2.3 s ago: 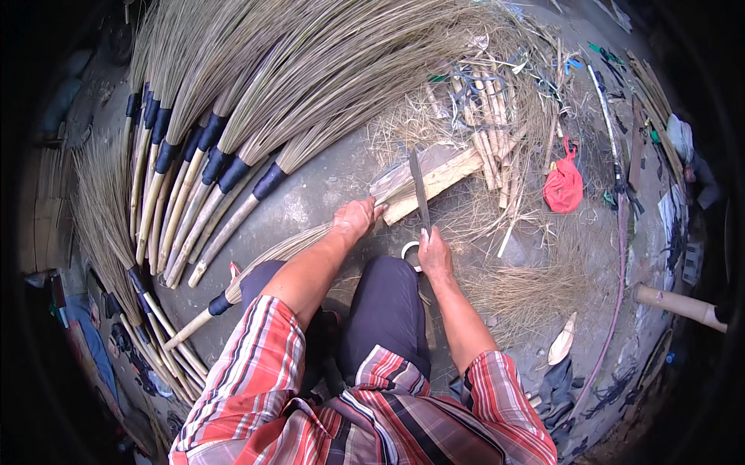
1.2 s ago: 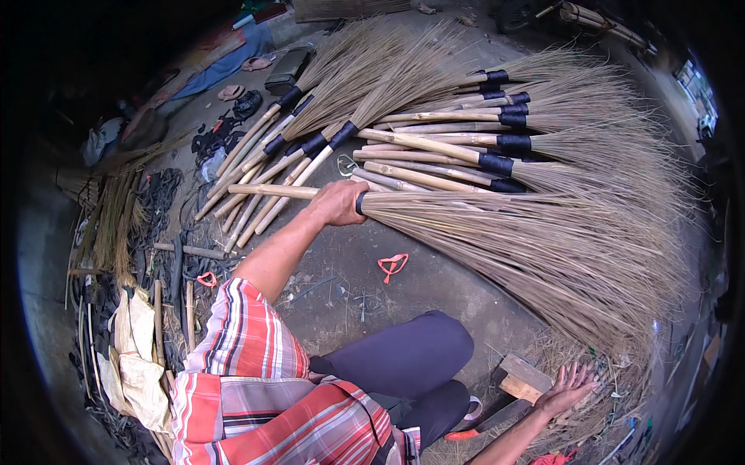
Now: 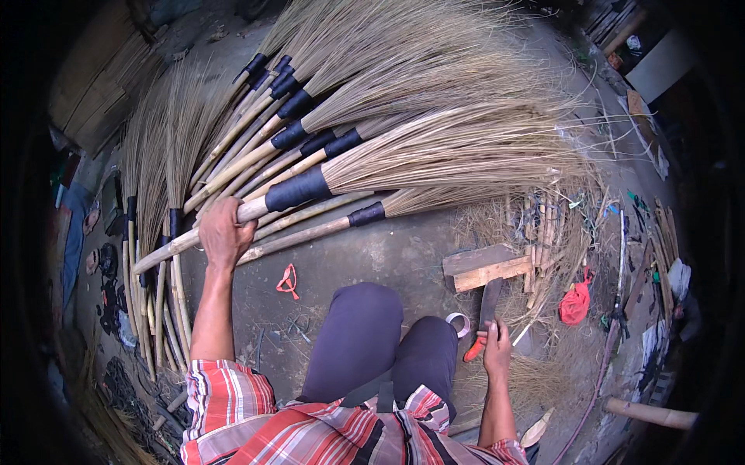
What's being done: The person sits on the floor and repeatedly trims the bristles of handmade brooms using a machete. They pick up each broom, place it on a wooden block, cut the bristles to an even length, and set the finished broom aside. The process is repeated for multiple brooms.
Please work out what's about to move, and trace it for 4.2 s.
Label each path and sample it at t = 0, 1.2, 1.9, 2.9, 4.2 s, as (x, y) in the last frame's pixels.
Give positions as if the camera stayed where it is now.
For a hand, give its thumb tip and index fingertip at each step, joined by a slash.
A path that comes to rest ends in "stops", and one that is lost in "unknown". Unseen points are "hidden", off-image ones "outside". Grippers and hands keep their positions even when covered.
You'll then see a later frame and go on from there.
machete with orange handle: (485, 316) (485, 316) (471, 314) (490, 279) (491, 276)
straw broom with bamboo handle: (372, 166) (473, 290) (396, 270) (373, 269) (379, 271)
left hand: (250, 217)/(241, 205) (471, 261)/(455, 254) (457, 272)/(439, 269) (452, 281)/(430, 279) (446, 282)/(434, 276)
right hand: (493, 327)/(495, 316) (519, 239)/(504, 226) (461, 340)/(474, 335) (484, 307)/(486, 313) (480, 302)/(478, 308)

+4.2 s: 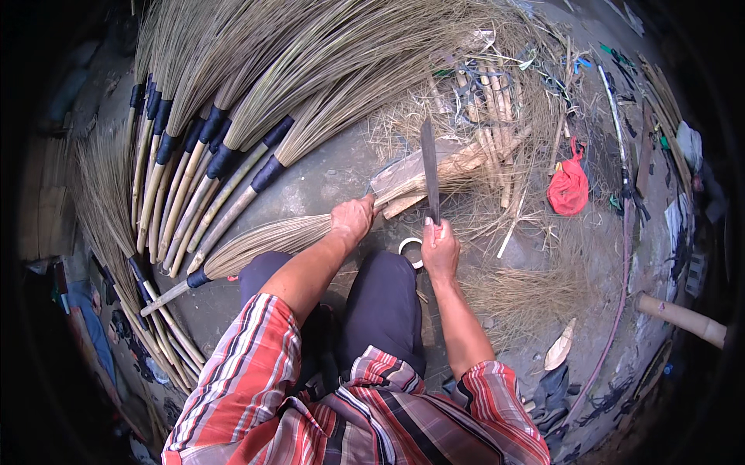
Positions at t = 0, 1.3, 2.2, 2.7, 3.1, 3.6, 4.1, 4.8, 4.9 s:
machete with orange handle: (432, 184) (441, 229) (441, 229) (441, 229) (441, 229) (441, 229) (441, 229) (441, 229) (438, 215)
straw broom with bamboo handle: (258, 242) (232, 248) (87, 264) hidden hidden hidden hidden hidden hidden
straw broom with bamboo handle: (297, 142) (297, 142) (297, 142) (289, 141) (284, 151) (269, 163) (287, 184) (251, 235) (252, 235)
left hand: (380, 208)/(366, 206) (278, 203)/(243, 121) (108, 314)/(98, 313) (250, 217)/(234, 202) (250, 239)/(240, 230) (222, 290)/(204, 269) (399, 127)/(362, 65) (389, 196)/(374, 189) (384, 192)/(365, 189)
right hand: (425, 221)/(430, 228) (310, 166)/(314, 144) (477, 135)/(476, 133) (516, 316)/(530, 310) (489, 311)/(495, 306) (298, 193)/(290, 115) (226, 234)/(257, 181) (400, 183)/(398, 177) (434, 214)/(458, 210)

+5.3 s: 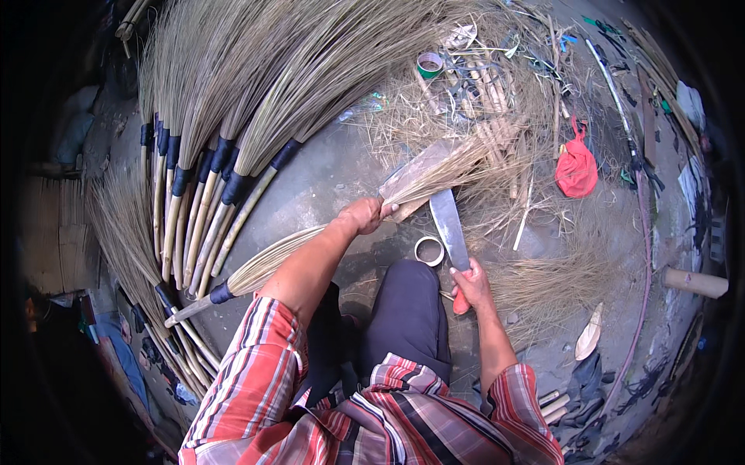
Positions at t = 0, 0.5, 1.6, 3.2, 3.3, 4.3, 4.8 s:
machete with orange handle: (453, 242) (473, 204) (455, 175) (455, 227) stops
straw broom with bamboo handle: (268, 263) (269, 267) (283, 265) (249, 289) (247, 296) hidden hidden
left hand: (395, 206)/(380, 214) (397, 210)/(380, 223) (397, 209)/(383, 208) (242, 323)/(210, 282) (251, 335)/(222, 299) (237, 217)/(222, 205) (243, 243)/(236, 238)
right hand: (452, 269)/(456, 267) (452, 235)/(456, 229) (446, 214)/(451, 218) (297, 164)/(298, 148) (293, 164)/(292, 149) (510, 327)/(523, 320) (477, 295)/(483, 286)

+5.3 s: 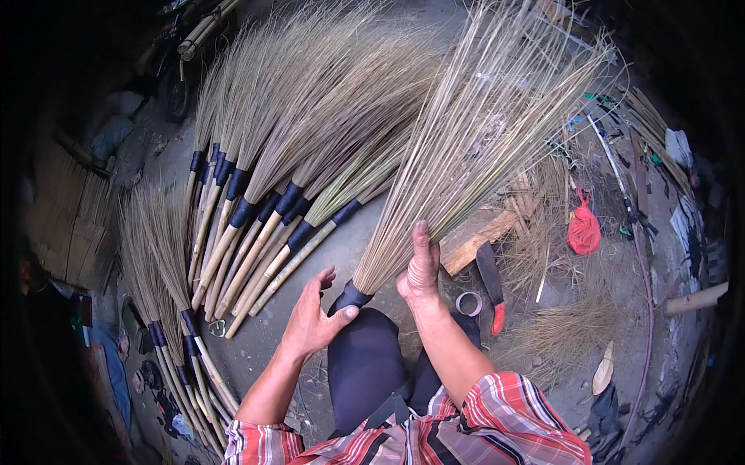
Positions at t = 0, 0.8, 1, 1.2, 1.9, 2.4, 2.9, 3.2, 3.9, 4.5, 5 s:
machete with orange handle: (491, 285) (491, 285) (491, 285) (485, 287) (507, 256) (499, 239) (475, 255) (499, 240) (494, 239) (478, 250) (491, 245)
straw broom with bamboo handle: (393, 238) (362, 268) (355, 278) (344, 287) (336, 298) (333, 300) (337, 301) (337, 302) (337, 304) (347, 312) (348, 311)
left hand: (363, 311)/(332, 267) (430, 265)/(422, 253) (451, 256)/(440, 249) (448, 258)/(431, 259) (448, 262)/(425, 277) (449, 266)/(429, 273) (449, 269)/(431, 271) stops
right hand: (424, 226)/(414, 209) (481, 209)/(467, 202) (463, 241)/(460, 238) (486, 301)/(497, 294) (497, 290)/(498, 285) (488, 271)/(490, 275) (484, 273)/(486, 278) (486, 272)/(488, 277) (488, 270)/(488, 276) (481, 278)/(482, 281) (485, 278)/(485, 282)

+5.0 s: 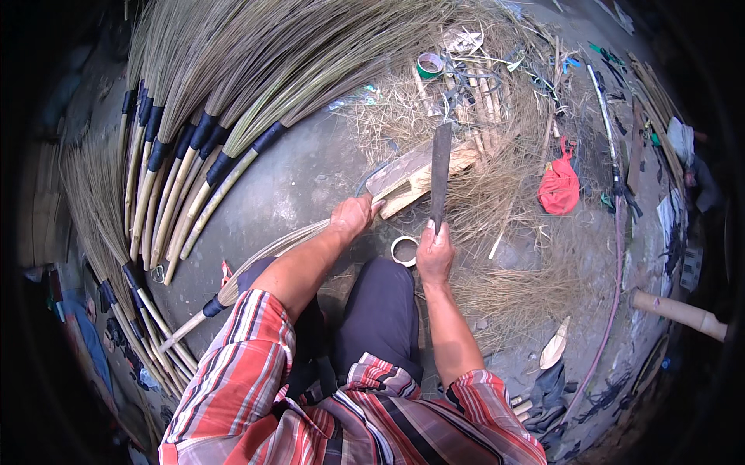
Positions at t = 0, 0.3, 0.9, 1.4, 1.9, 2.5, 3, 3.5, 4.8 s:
machete with orange handle: (439, 186) (418, 192) (431, 237) (431, 237) (431, 237) (431, 237) (431, 237) (431, 237) (428, 244)
straw broom with bamboo handle: (261, 258) (253, 258) (208, 248) (199, 252) hidden hidden hidden hidden hidden
greenish straw broom: (246, 134) (246, 134) (246, 134) (246, 134) (246, 134) (263, 128) (287, 193) (297, 204) (245, 244)
left hand: (382, 202)/(367, 203) (378, 195)/(361, 198) (205, 296)/(176, 248) (183, 307)/(171, 299) (133, 233)/(126, 235) (228, 216)/(222, 210) (216, 299)/(211, 291) (377, 182)/(358, 117) (379, 201)/(360, 204)
right hand: (425, 226)/(427, 230) (418, 223)/(429, 221) (324, 150)/(323, 138) (444, 128)/(438, 118) (483, 257)/(501, 248) (484, 355)/(498, 351) (351, 270)/(346, 174) (245, 250)/(266, 209) (428, 274)/(434, 273)

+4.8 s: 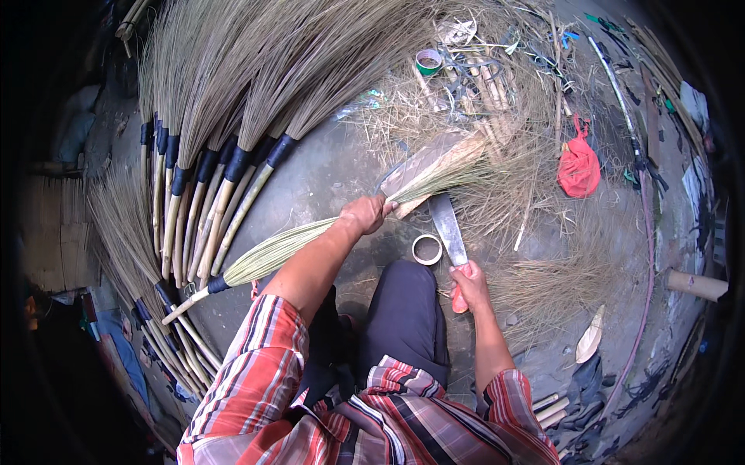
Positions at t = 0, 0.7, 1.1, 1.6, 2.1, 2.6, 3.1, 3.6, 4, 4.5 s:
machete with orange handle: (451, 242) (438, 201) (435, 191) (433, 188) (442, 184) (454, 216) stops
greenish straw broom: (268, 256) (268, 255) (271, 258) (273, 257) (277, 263) (236, 263) (226, 273) (104, 275) (102, 286) (102, 286)
straw broom with bamboo handle: (256, 124) (256, 124) (256, 124) (256, 124) (256, 124) (256, 124) (256, 124) (256, 124) (256, 122) (279, 120)
left hand: (395, 202)/(378, 208) (400, 204)/(384, 211) (399, 208)/(384, 209) (396, 207)/(382, 207) (397, 206)/(384, 207) (360, 207)/(354, 177) (228, 307)/(211, 283) (126, 306)/(107, 310) (225, 221)/(212, 216) (246, 241)/(242, 236)
right hand: (453, 271)/(459, 271) (445, 236)/(453, 236) (444, 219)/(451, 223) (438, 222)/(444, 226) (439, 224)/(445, 229) (362, 192)/(370, 172) (337, 160)/(330, 155) (489, 168)/(492, 168) (521, 329)/(530, 328) (478, 299)/(486, 289)

